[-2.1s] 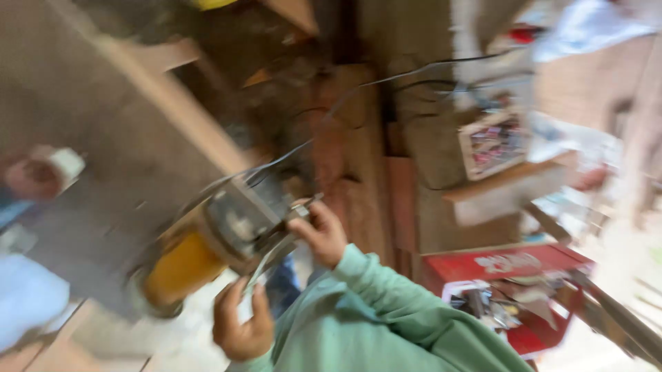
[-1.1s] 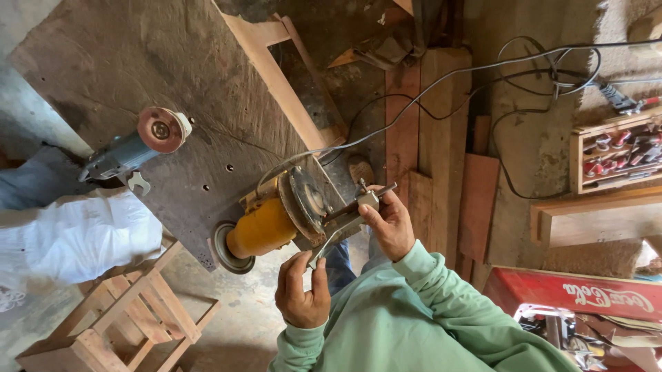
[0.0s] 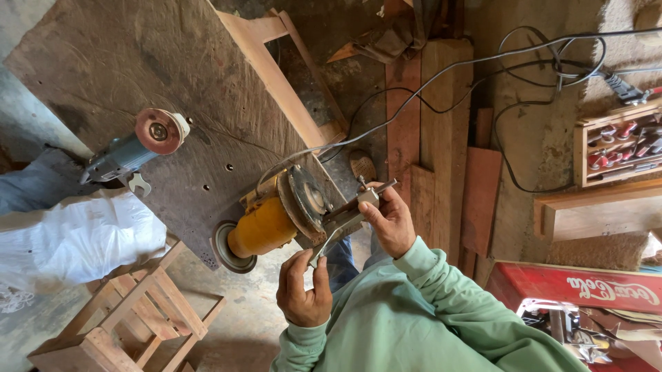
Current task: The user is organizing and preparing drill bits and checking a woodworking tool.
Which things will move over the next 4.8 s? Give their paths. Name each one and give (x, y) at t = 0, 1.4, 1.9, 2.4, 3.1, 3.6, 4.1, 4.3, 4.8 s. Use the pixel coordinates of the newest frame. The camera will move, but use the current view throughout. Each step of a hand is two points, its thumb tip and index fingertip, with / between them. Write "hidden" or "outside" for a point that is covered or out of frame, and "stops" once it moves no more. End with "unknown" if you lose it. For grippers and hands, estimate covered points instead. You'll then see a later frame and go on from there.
left hand: (321, 257)/(307, 250) (320, 258)/(307, 250) (321, 258)/(307, 251) (319, 258)/(306, 249) (316, 265)/(294, 256) (305, 294)/(297, 288) (320, 322)/(316, 323) (321, 321)/(318, 321) (323, 310)/(322, 311)

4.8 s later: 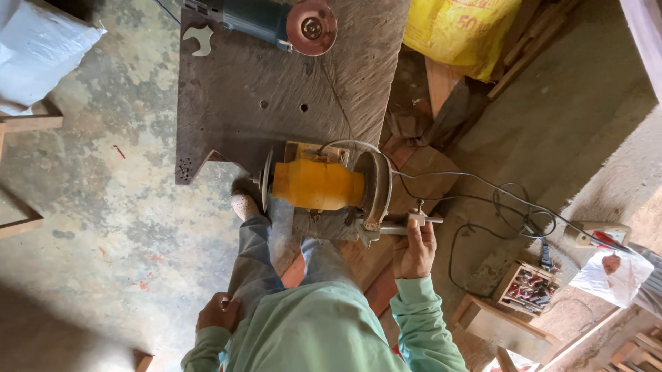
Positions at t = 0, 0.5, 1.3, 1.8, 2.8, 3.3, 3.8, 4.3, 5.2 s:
metal sharpening jig with rod and bent arm: (398, 225) (397, 226) (402, 223) (415, 226) stops
left hand: (238, 298)/(230, 297) (232, 292)/(224, 292) (391, 264)/(380, 225) (391, 248)/(391, 232) stops

